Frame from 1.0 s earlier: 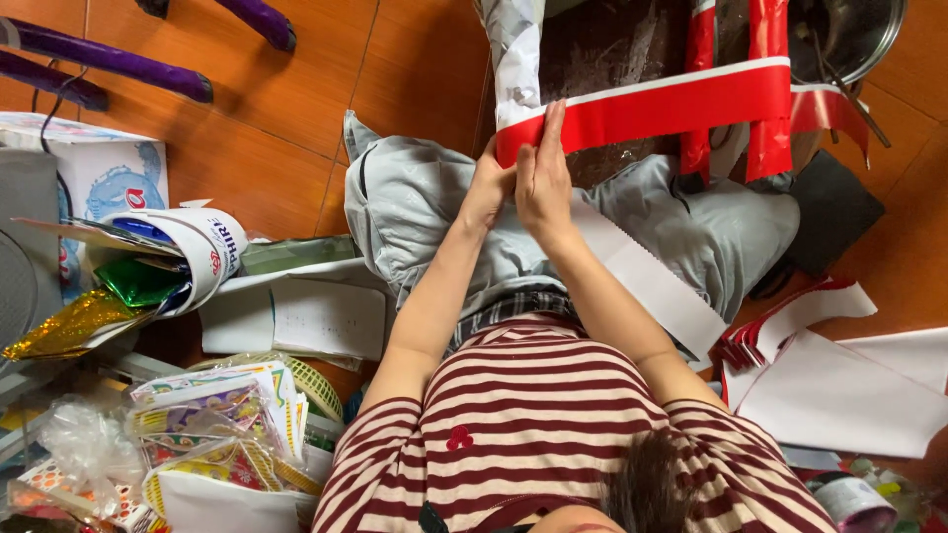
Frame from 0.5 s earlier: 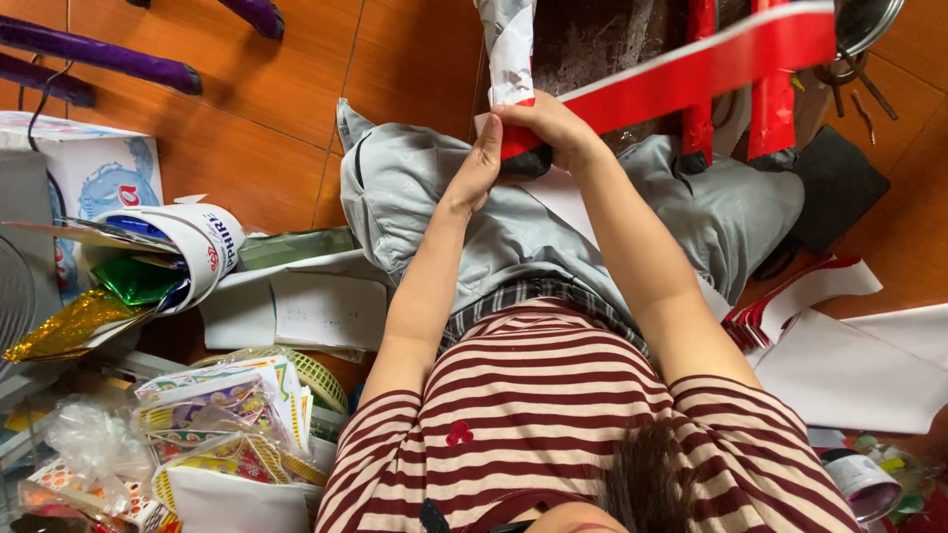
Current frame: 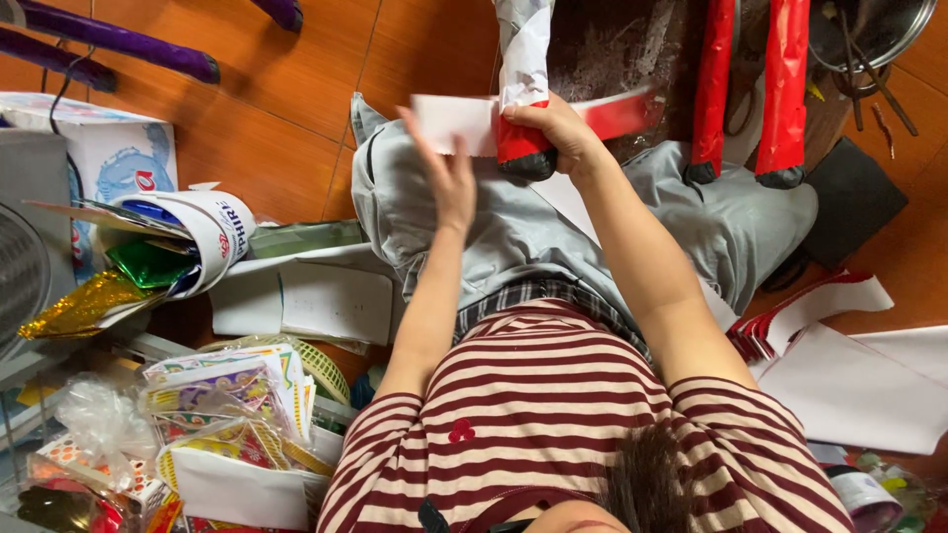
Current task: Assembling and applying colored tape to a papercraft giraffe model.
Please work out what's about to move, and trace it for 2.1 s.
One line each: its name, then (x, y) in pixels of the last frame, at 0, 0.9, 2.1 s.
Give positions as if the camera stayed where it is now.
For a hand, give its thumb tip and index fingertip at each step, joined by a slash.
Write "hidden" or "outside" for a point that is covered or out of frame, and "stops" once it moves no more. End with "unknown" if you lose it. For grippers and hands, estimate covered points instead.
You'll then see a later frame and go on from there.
red paper tape strip: (570, 121) (642, 80) (545, 113)
left hand: (461, 134)/(402, 109) (507, 98)/(469, 70) (513, 113)/(516, 85)
right hand: (508, 109)/(505, 98) (555, 100)/(550, 99) (505, 83)/(498, 87)

